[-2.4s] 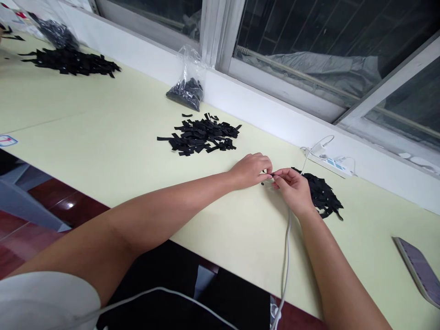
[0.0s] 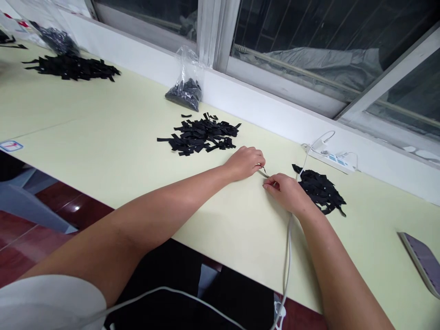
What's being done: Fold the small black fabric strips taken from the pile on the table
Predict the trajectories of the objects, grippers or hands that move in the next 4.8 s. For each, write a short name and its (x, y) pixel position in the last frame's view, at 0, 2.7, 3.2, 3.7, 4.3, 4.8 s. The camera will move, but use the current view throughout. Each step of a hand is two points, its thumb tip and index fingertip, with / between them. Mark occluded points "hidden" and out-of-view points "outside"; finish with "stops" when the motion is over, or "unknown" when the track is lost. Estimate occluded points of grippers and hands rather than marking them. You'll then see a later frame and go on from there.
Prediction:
black fabric strip: (265, 172) (277, 183) (276, 182) (275, 181) (273, 179) (277, 183)
left hand: (261, 166)/(261, 169) (271, 176)/(273, 180) stops

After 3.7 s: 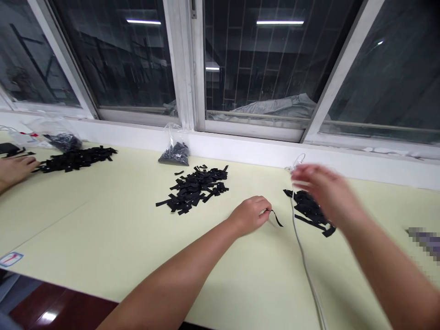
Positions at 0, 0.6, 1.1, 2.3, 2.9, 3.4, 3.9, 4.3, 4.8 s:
black fabric strip: (276, 215) (273, 214) (278, 217) (273, 211) (271, 207) (272, 210) stops
left hand: (269, 212)/(272, 214) (269, 211)/(272, 213) (269, 211)/(273, 214) (273, 212)/(271, 209) (268, 207)/(266, 206) (270, 210)/(268, 208) stops
right hand: (293, 180)/(289, 181) (271, 206)/(270, 213) (273, 208)/(272, 213) (273, 211)/(273, 212) (370, 206)/(367, 199) outside outside outside outside

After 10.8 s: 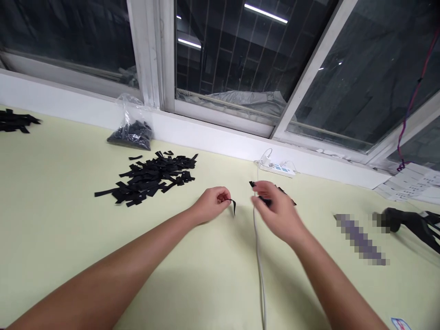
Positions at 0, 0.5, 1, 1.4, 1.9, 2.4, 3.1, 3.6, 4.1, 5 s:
black fabric strip: (234, 204) (230, 202) (234, 200) (259, 190) hidden hidden hidden hidden hidden hidden
black fabric strip: hidden hidden hidden hidden hidden hidden (225, 199) (233, 196) (231, 192) (227, 205)
left hand: (229, 202)/(229, 203) (227, 200)/(230, 201) (229, 200)/(229, 201) (229, 194)/(226, 186) (225, 200)/(227, 200) (206, 188)/(193, 178) (219, 191)/(225, 191) (224, 195)/(229, 195) (222, 193)/(225, 189) (233, 198)/(232, 203)
right hand: (259, 200)/(257, 189) (230, 204)/(233, 195) (231, 201)/(233, 198) (257, 193)/(258, 192) (276, 189)/(276, 186) (263, 191)/(263, 187) (241, 195)/(242, 189) (235, 200)/(231, 199) (234, 199)/(235, 197) (237, 200)/(230, 197)

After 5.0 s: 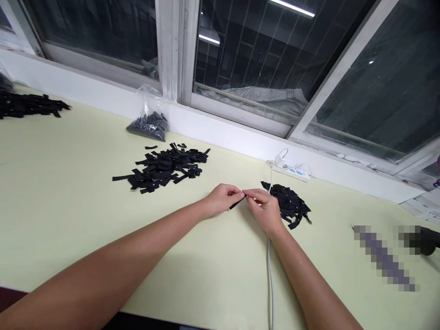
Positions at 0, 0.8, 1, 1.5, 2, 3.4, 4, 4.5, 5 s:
black fabric strip: (238, 202) (241, 198) (241, 202) (241, 200) (240, 197) (237, 192) (236, 192) (238, 195) (238, 197)
left hand: (245, 195)/(243, 200) (239, 201)/(240, 207) (237, 203)/(238, 211) (236, 202)/(240, 210) (237, 200)/(238, 206) (236, 195)/(237, 194) (234, 193)/(236, 189) (237, 194)/(238, 191) (240, 195)/(239, 191)
right hand: (249, 197)/(241, 193) (245, 203)/(238, 199) (244, 205)/(238, 205) (243, 203)/(238, 208) (242, 201)/(235, 200) (247, 196)/(245, 195) (245, 197)/(243, 195) (243, 196)/(242, 198) (241, 198)/(241, 199)

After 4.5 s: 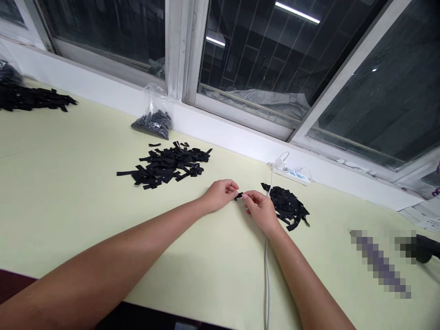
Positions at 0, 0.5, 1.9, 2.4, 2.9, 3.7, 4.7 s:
black fabric strip: (239, 195) (238, 197) (245, 199) (236, 220) (237, 208) (240, 205) (236, 203)
left hand: (237, 193)/(238, 191) (241, 195)/(240, 191) (236, 200)/(240, 203) (234, 202)/(233, 208) (234, 203)/(232, 209) (239, 204)/(239, 202) (240, 199)/(239, 196)
right hand: (243, 196)/(242, 198) (241, 198)/(241, 199) (247, 201)/(246, 199) (240, 214)/(239, 212) (241, 204)/(242, 203) (242, 201)/(242, 201) (243, 201)/(242, 200)

